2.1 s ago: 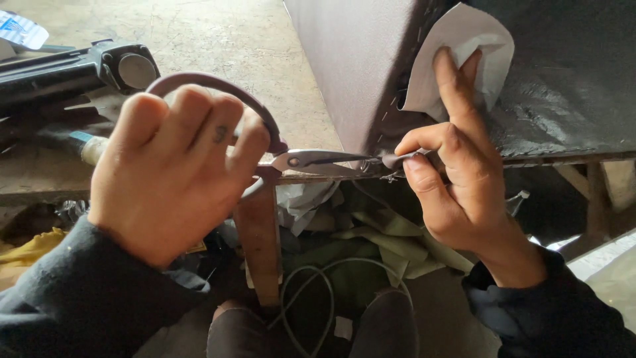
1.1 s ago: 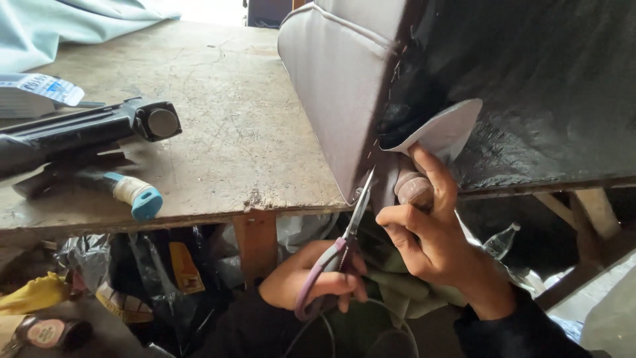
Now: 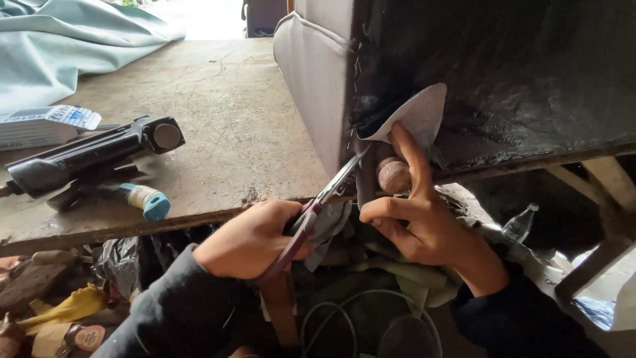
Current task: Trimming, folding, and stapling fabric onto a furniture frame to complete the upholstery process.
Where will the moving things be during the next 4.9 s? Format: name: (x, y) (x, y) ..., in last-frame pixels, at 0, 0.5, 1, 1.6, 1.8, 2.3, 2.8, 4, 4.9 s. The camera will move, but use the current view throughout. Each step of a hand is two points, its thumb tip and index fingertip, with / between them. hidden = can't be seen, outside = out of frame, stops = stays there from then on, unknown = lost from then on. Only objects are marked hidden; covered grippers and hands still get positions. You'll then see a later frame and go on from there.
purple-handled scissors: (314, 207) (318, 205) (319, 202) (302, 303) (342, 302) (384, 285) (397, 280) (400, 254) (391, 257)
black lining fabric: (409, 117) (414, 118) (416, 126) (378, 182) (383, 168) (384, 181) (376, 183) (372, 181) (381, 185)
left hand: (309, 250)/(298, 249) (322, 240)/(291, 250) (295, 242)/(279, 248) (307, 337)/(297, 309) (347, 327)/(350, 307) (399, 299)/(380, 277) (415, 290)/(381, 265) (412, 262)/(394, 253) (403, 262)/(385, 261)
right hand: (371, 220)/(362, 223) (372, 219)/(365, 223) (367, 223)/(357, 226) (430, 192)/(452, 168) (434, 157)/(442, 146) (434, 159)/(433, 153) (424, 164)/(431, 175) (420, 165)/(424, 180) (437, 169)/(433, 187)

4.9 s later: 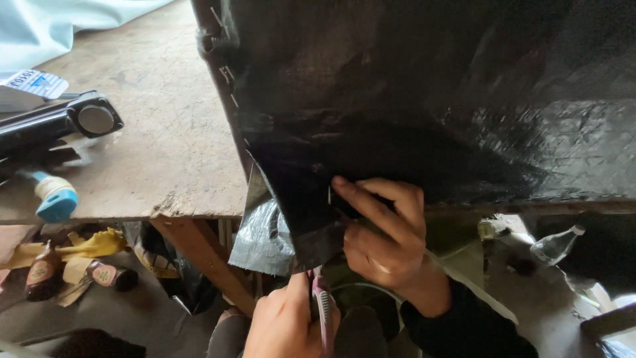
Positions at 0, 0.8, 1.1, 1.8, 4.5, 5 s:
purple-handled scissors: (320, 288) (330, 283) (329, 282) (297, 316) (141, 149) (141, 149)
black lining fabric: (293, 219) (290, 221) (286, 221) (283, 220) hidden (278, 221)
left hand: (330, 298)/(314, 290) (339, 298)/(329, 287) (339, 306)/(331, 297) (299, 331)/(304, 323) unknown
right hand: (352, 217)/(350, 236) (352, 225)/(354, 244) (354, 227)/(358, 247) (351, 218)/(339, 221) (348, 240)/(346, 242) (332, 191)/(339, 237)

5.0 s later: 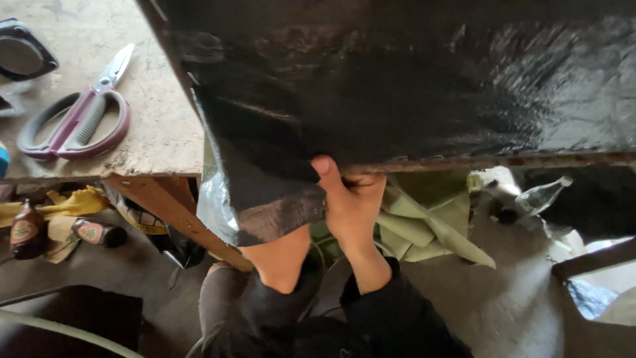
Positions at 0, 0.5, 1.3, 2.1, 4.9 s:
pneumatic staple gun: (22, 50) (22, 50) (22, 50) (22, 50) (244, 316)
black lining fabric: (260, 189) (249, 194) (261, 188) (269, 185) (232, 200)
right hand: (321, 156)/(329, 207) (315, 157)/(317, 196) (321, 163)/(322, 200) (328, 162)/(330, 204) (295, 167)/(303, 205)

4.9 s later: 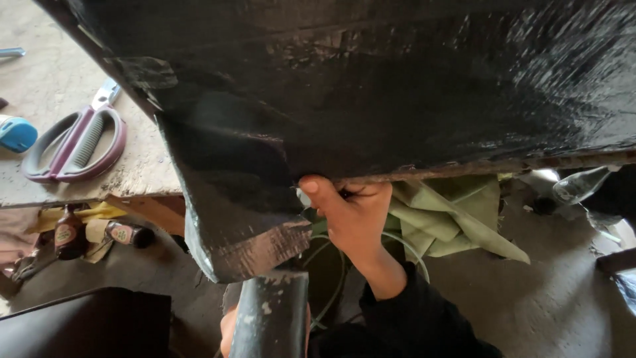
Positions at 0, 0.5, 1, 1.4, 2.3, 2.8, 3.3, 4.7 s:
pneumatic staple gun: (270, 316) (291, 310) (332, 298) (348, 290) (385, 298) (145, 340) outside outside
black lining fabric: (243, 219) (245, 214) (257, 209) (252, 201) (252, 201) (252, 201) (252, 201) (307, 145)
right hand: (306, 180)/(318, 218) (349, 176)/(352, 224) (372, 179)/(367, 217) (426, 184)/(380, 209) (439, 199)/(403, 217) (401, 213)/(398, 232) (293, 239)/(302, 194) (312, 115)/(331, 184)

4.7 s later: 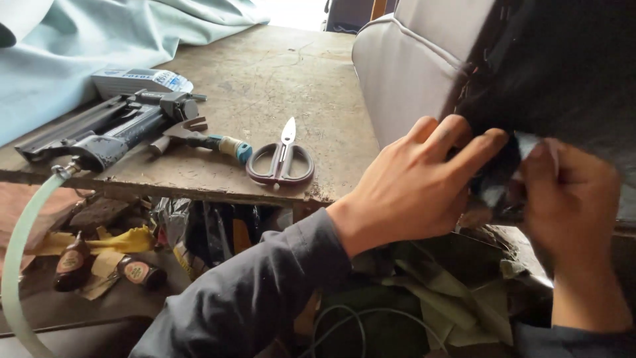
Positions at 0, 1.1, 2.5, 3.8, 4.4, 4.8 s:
black lining fabric: (512, 164) (497, 181) (522, 136) (509, 143) (473, 208) (473, 208)
left hand: (486, 208)/(505, 128) (432, 160)/(472, 135) (434, 191)/(429, 135) (198, 157)/(168, 136) (218, 152)/(191, 133) (181, 122)/(150, 114)
right hand: (539, 143)/(533, 186) (514, 145)/(527, 120) (552, 106)/(540, 105) (565, 112)/(552, 107) (521, 214)/(491, 181) (469, 243)/(471, 198)

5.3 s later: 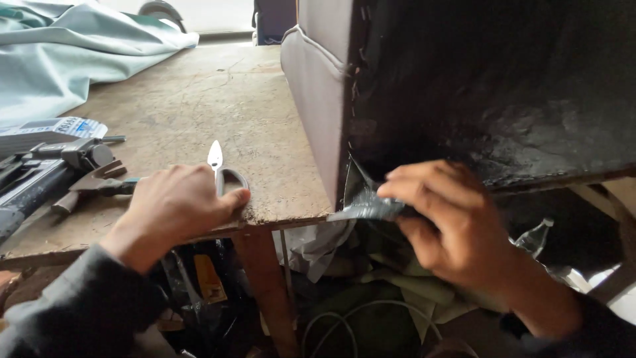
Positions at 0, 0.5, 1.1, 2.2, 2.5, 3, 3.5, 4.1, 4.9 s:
purple-handled scissors: (218, 181) (197, 168) (234, 163) (307, 156) (268, 160) (206, 192) (199, 180) stops
black lining fabric: (370, 197) (401, 132) (402, 133) (386, 159) (388, 187) (398, 141) (388, 188) (368, 182) (377, 154)
left hand: (248, 193)/(203, 217) (188, 195)/(170, 203) (219, 170)/(193, 142) (269, 133)/(266, 128) (221, 152)/(229, 135) (205, 209)/(177, 200) (245, 171)/(230, 139) (352, 166)/(349, 129) (348, 153)/(388, 104)
right hand: (395, 208)/(385, 187) (432, 102)/(424, 116) (428, 109)/(421, 113) (420, 155)/(407, 160) (420, 181)/(405, 144) (418, 130)/(422, 129) (439, 197)/(400, 158) (396, 176)/(387, 153) (394, 176)/(387, 151)

